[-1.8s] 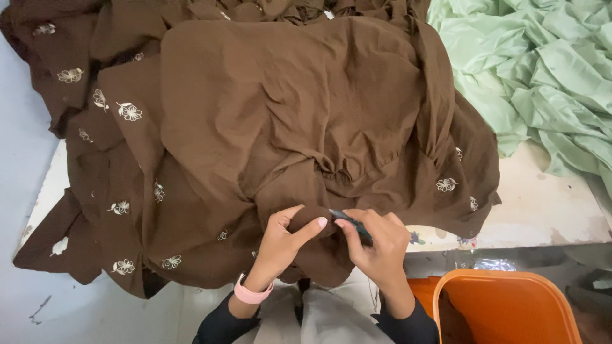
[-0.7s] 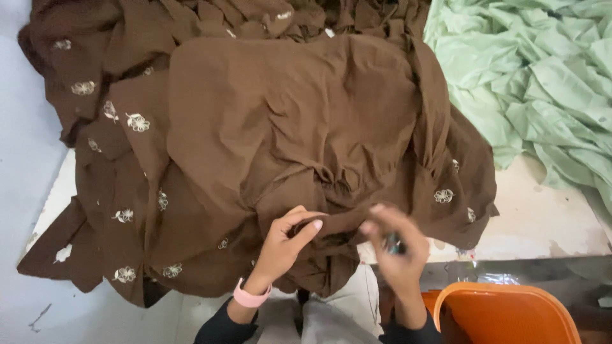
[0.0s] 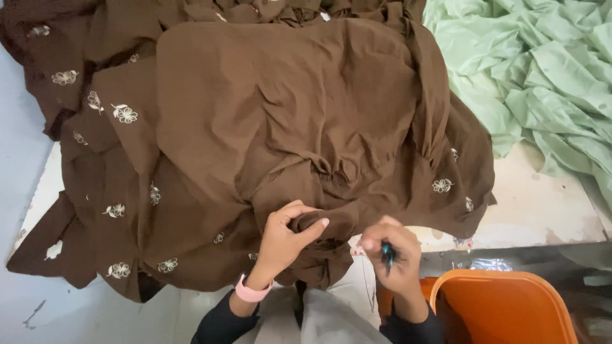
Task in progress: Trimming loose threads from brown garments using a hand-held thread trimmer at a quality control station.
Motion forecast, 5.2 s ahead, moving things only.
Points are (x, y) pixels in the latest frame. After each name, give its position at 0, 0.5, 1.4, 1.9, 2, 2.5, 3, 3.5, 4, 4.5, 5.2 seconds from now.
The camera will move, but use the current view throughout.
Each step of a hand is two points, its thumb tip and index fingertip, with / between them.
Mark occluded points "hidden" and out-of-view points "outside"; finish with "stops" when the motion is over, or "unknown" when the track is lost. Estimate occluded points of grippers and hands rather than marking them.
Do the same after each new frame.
black and teal thread trimmer: (387, 255) (361, 231) (364, 221) (349, 224) (348, 226) (374, 227) (369, 236) (400, 225) (376, 240) (384, 229) (363, 235)
left hand: (325, 227)/(325, 219) (327, 230)/(329, 225) (321, 224)/(321, 216) (325, 226)/(327, 220) (327, 225)/(327, 218) (331, 223)/(335, 215) (304, 204)/(318, 200) (326, 231)/(329, 194) (319, 225)/(331, 202) (300, 216)/(314, 195) (317, 233)/(301, 180)
right hand: (361, 237)/(359, 244) (350, 207)/(346, 210) (346, 218)/(359, 202) (335, 222)/(340, 215) (335, 223)/(340, 216) (355, 208)/(353, 211) (342, 221)/(343, 219) (376, 208)/(374, 211) (350, 223)/(349, 221) (379, 212)/(374, 211) (340, 219)/(343, 206)

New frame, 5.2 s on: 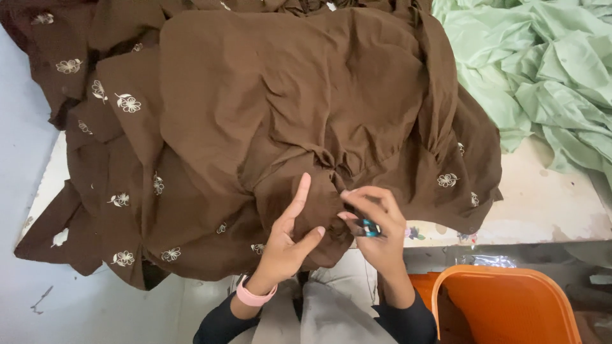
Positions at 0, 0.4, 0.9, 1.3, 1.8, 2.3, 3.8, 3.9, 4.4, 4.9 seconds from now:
black and teal thread trimmer: (365, 227) (333, 263) (346, 229) (353, 226) (369, 249) (364, 241) (330, 225) (338, 226) (328, 260) (356, 227)
left hand: (319, 225)/(304, 172) (331, 219)/(330, 206) (324, 218)/(321, 221) (327, 228)/(318, 193) (317, 234)/(289, 165) (312, 214)/(267, 162) (313, 223)/(270, 170) (307, 222)/(265, 169) (303, 219)/(283, 174) (297, 207)/(274, 179)
right hand: (342, 211)/(346, 198) (348, 244)/(329, 233) (339, 228)/(345, 222) (341, 229)/(352, 216) (351, 241)/(345, 242) (336, 224)/(334, 218) (338, 220)/(334, 220) (341, 223)/(340, 222) (339, 236)/(323, 231) (329, 218)/(333, 210)

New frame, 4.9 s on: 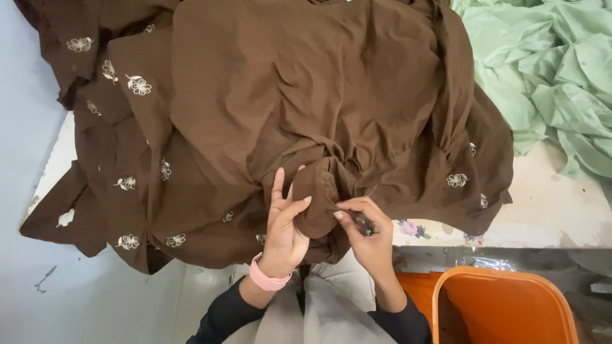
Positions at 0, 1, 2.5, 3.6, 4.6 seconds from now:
black and teal thread trimmer: (364, 224) (376, 270) (429, 225) (373, 223) (370, 226)
left hand: (305, 200)/(282, 171) (334, 213)/(324, 170) (312, 218)/(300, 171) (318, 300)/(316, 251) (346, 240)/(352, 232)
right hand: (338, 213)/(342, 205) (360, 251)/(353, 251) (438, 198)/(422, 213) (350, 213)/(358, 217) (342, 221)/(345, 219)

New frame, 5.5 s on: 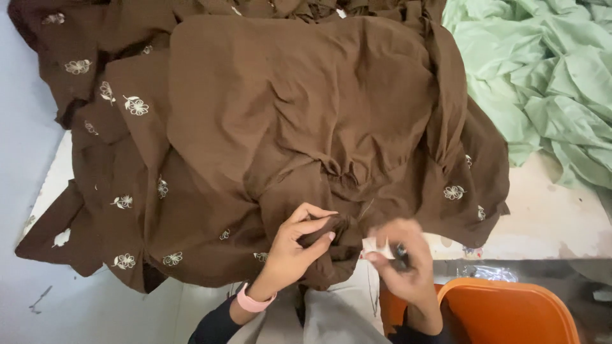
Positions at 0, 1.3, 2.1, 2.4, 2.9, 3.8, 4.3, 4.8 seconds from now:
black and teal thread trimmer: (400, 253) (378, 255) (367, 242) (354, 271) (365, 248) (344, 239) (330, 245) (353, 217)
left hand: (332, 234)/(341, 221) (327, 231)/(335, 239) (321, 230)/(330, 234) (316, 230)/(335, 238) (307, 226)/(322, 235) (307, 229)/(322, 234) (281, 243)/(278, 242) (269, 247)/(267, 212)
right hand: (372, 253)/(375, 250) (352, 246)/(350, 249) (356, 247)/(364, 231) (372, 250)/(343, 238) (352, 251)/(359, 239) (355, 238)/(354, 233) (315, 261)/(307, 239) (323, 209)/(333, 209)

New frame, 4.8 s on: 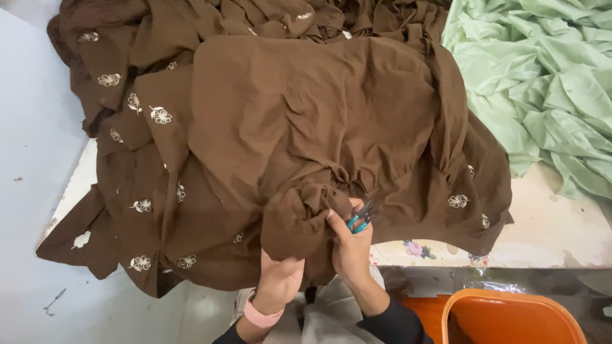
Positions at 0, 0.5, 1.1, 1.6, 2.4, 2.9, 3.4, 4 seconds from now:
black and teal thread trimmer: (360, 219) (374, 225) (353, 248) (339, 257) (380, 274) (409, 286) (402, 243) (383, 268)
brown dress with embroidered flowers: (323, 157) (326, 152) (326, 153) (326, 154) (330, 158) (327, 157) (310, 158) (309, 163)
left hand: (280, 246)/(277, 214) (301, 204)/(294, 186) (311, 227)/(311, 226) (311, 246)/(289, 245) (314, 272)/(319, 250) (103, 201)/(51, 195) (48, 120)/(16, 100) (127, 175)/(136, 170)
right hand: (331, 211)/(340, 211) (339, 207)/(352, 211) (329, 227)/(333, 222) (323, 236)/(315, 232) (326, 255)/(317, 263) (393, 258)/(399, 250) (390, 231)/(391, 216) (384, 277)/(377, 259)

